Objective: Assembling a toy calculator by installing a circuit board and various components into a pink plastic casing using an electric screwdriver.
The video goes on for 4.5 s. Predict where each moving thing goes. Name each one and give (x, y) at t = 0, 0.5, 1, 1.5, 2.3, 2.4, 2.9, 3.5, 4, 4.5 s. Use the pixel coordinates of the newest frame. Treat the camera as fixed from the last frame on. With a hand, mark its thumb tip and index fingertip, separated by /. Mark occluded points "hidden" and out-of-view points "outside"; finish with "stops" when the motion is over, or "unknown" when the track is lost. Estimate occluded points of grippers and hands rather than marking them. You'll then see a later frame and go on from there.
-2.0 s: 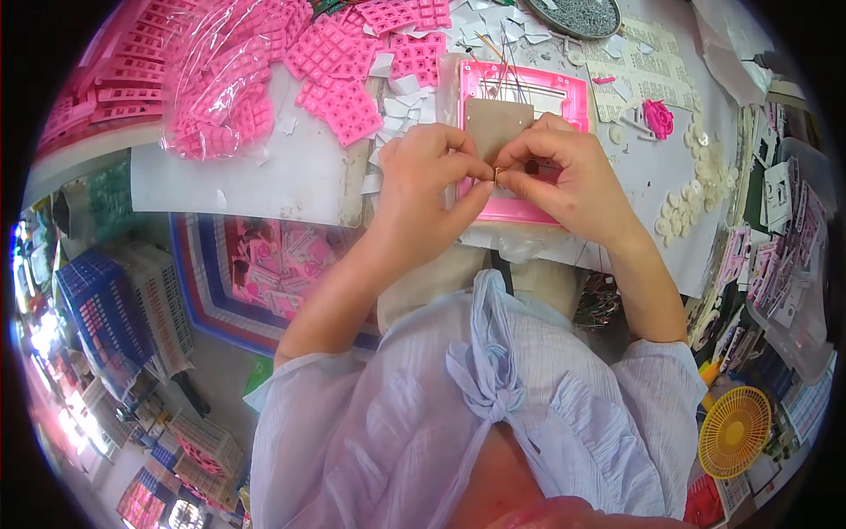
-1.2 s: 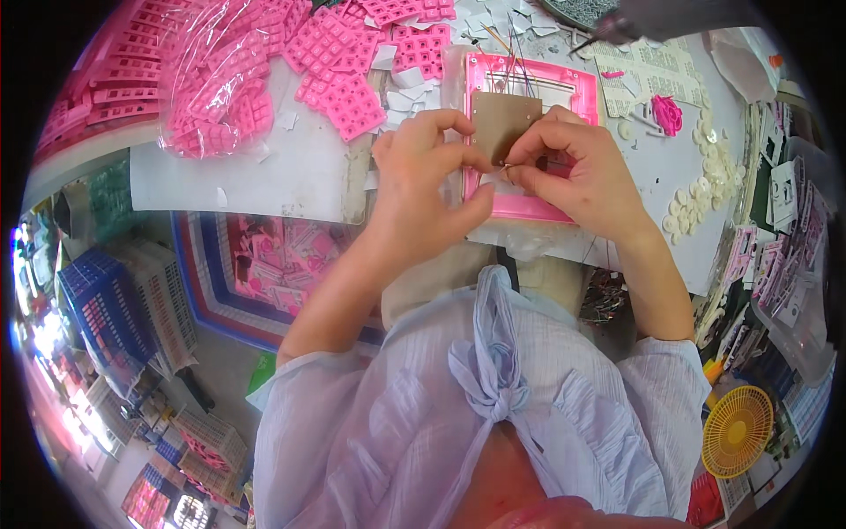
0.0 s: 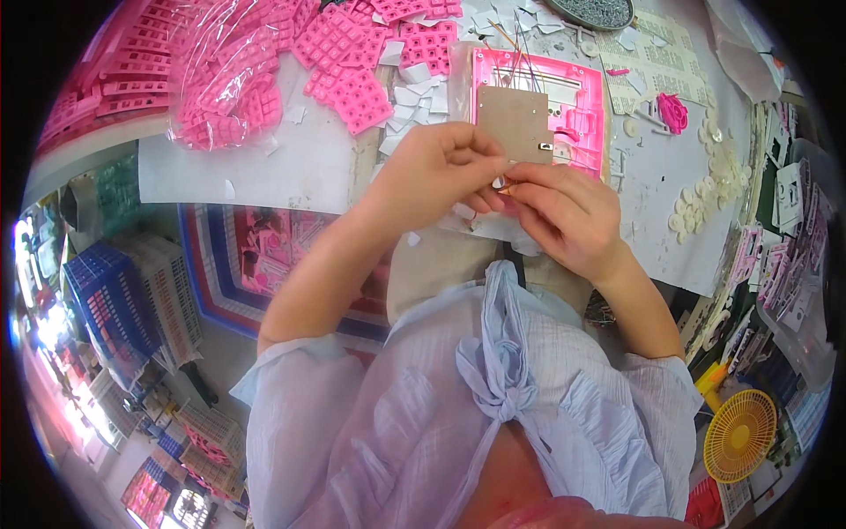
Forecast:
small orange wired board: (504, 188) (504, 172) stops
left hand: (500, 167)/(503, 162) (496, 168)/(504, 153) (444, 140)/(429, 124) (430, 162)/(433, 156) (517, 170)/(526, 159) (490, 157)/(508, 148) (485, 212)/(508, 180) (534, 249)/(561, 216) (514, 67)/(502, 48) (530, 68)/(531, 53)
right hand: (520, 198)/(522, 191) (519, 197)/(516, 181) (534, 208)/(516, 183) (512, 219)/(500, 170) (570, 192)/(568, 168) (578, 187)/(580, 168) (572, 223)/(575, 209) (600, 222)/(579, 179) (538, 77)/(548, 73) (558, 73)/(542, 44)

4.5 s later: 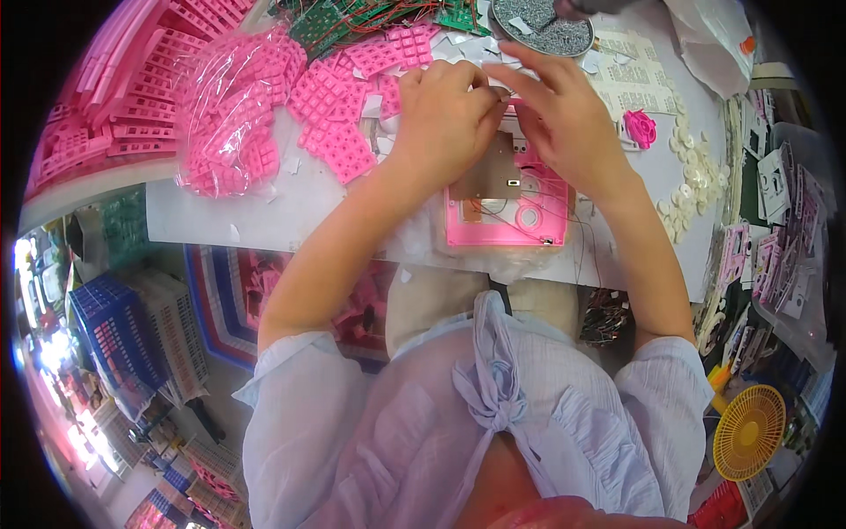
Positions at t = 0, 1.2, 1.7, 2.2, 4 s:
left hand: (497, 109)/(497, 94) (510, 147)/(510, 139) (492, 125)/(500, 111) (499, 120)/(496, 112) (494, 132)/(487, 119)
right hand: (520, 111)/(502, 86) (539, 174)/(546, 167) (533, 146)/(538, 139) (537, 166)/(531, 155) (516, 129)/(512, 115)

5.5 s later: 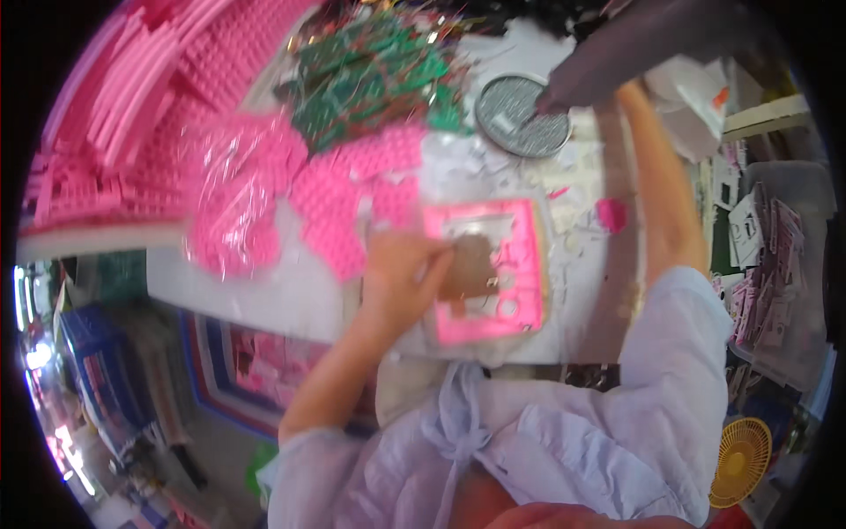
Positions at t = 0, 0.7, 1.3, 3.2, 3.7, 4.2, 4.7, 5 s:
black plastic roller mechanism: hidden (473, 253) (473, 264) (484, 271) stops
gray electric screwdriver: (634, 46) (634, 46) (634, 46) (634, 46) (679, 93) (699, 136) (708, 252) (706, 309)
left hand: (446, 257)/(447, 248) (452, 247)/(451, 238) (456, 248)/(455, 240) (510, 117)/(500, 113) (539, 114)/(535, 111) (540, 103)/(537, 102) (496, 264)/(499, 251) (483, 299)/(490, 293)
right hand: (586, 57)/(588, 38) (520, 248)/(518, 217) (503, 270)/(491, 235) unknown

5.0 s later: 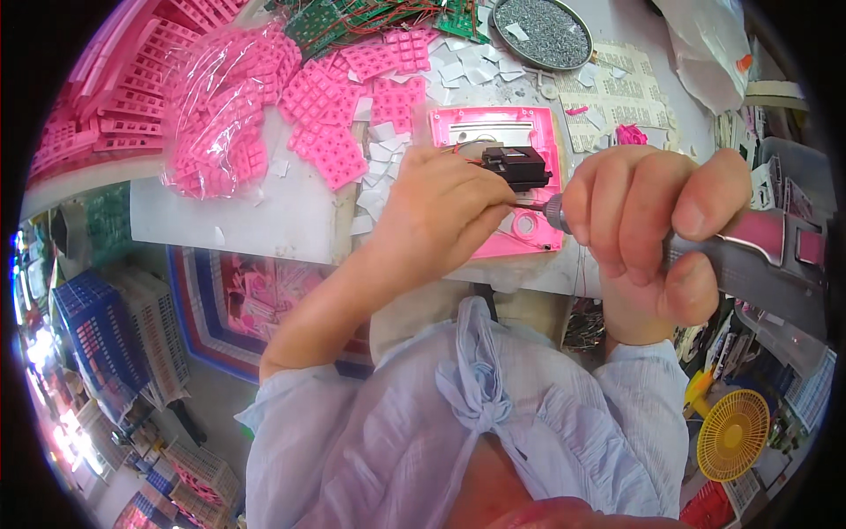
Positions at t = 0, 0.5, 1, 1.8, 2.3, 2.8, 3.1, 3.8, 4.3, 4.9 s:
black plastic roller mechanism: (513, 168) (498, 175) (489, 177) (492, 159) (487, 120) (494, 122) (491, 131) (526, 127) stops
gray electric screwdriver: (734, 254) (708, 196) (680, 185) (735, 26) (735, 26) (735, 26) (735, 26) (743, 136) (744, 189) (661, 79)
left hand: (497, 209)/(507, 200) (479, 198)/(473, 162) (478, 205)/(470, 169) (466, 179)/(456, 141) (481, 189)/(468, 133) (482, 141)/(472, 109) (530, 36)/(525, 36) (518, 143)/(524, 136) (528, 178)/(526, 170) (505, 149)/(510, 127)
right hand: (687, 297)/(693, 213) (627, 196)/(622, 132) (537, 177)/(562, 130) (529, 178)/(514, 127) (514, 110)/(532, 88) (521, 137)/(510, 106) (536, 144)/(533, 109) (712, 115)/(676, 49) (725, 203)/(704, 138) (556, 68)/(565, 69)

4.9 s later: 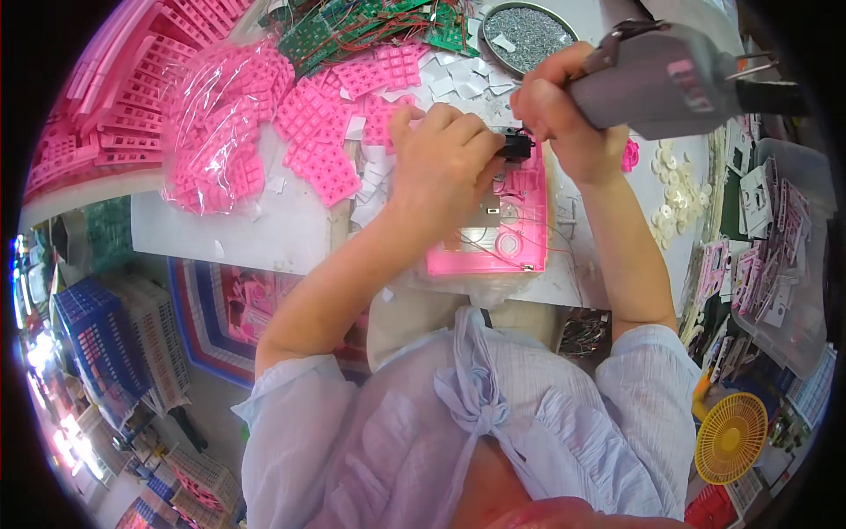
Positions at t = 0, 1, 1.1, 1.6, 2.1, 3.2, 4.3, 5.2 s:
gray electric screwdriver: (648, 87) (703, 61) stops
magenta rose-shaped knob: (629, 155) (629, 155) (629, 155) (521, 211) (502, 216) hidden hidden hidden
pink plastic casing with empty keypad grid: hidden hidden hidden hidden hidden (542, 207) (508, 187) (510, 190)
Hello Kitty printed face card: hidden hidden hidden hidden hidden hidden (505, 209) (482, 217)
left hand: (494, 163)/(498, 141) (393, 313)/(399, 289) (462, 296)/(472, 277) (501, 278)/(515, 239) (388, 132)/(390, 68) (487, 236)/(465, 129) (432, 207)/(438, 165) (471, 236)/(405, 144)
right hand: (539, 84)/(549, 84) (606, 139)/(594, 121) (629, 142)/(620, 127) (527, 201)/(525, 192) (520, 199)/(518, 184) (599, 243)/(565, 193) (569, 220)/(558, 151) (515, 270)/(517, 167)

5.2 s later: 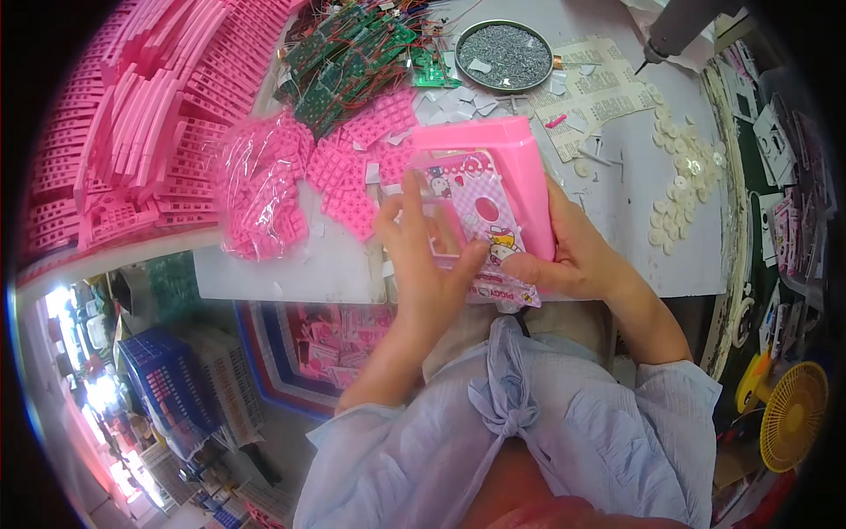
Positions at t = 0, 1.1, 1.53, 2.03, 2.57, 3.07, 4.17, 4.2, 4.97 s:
pink plastic casing with empty keypad grid: (489, 198) (474, 206) (471, 183) (477, 175) (489, 215) (494, 203) (482, 211) stops
Hello Kitty printed face card: (478, 227) (475, 220) (475, 195) (482, 190) hidden hidden hidden hidden hidden
left hand: (482, 248)/(406, 179) (375, 172)/(405, 177) (368, 165)/(400, 171) (391, 196)/(421, 191) (446, 275)/(460, 259) (499, 263)/(511, 227) (497, 248)/(499, 240) (497, 248)/(499, 240) (491, 67)/(484, 62)
right hand: (506, 267)/(494, 177) (541, 279)/(525, 206) (539, 244)/(538, 174) (530, 249)/(533, 177) (556, 212)/(534, 185) (545, 228)/(535, 193) (522, 219)/(523, 208) (523, 220)/(524, 208) (577, 165)/(595, 127)

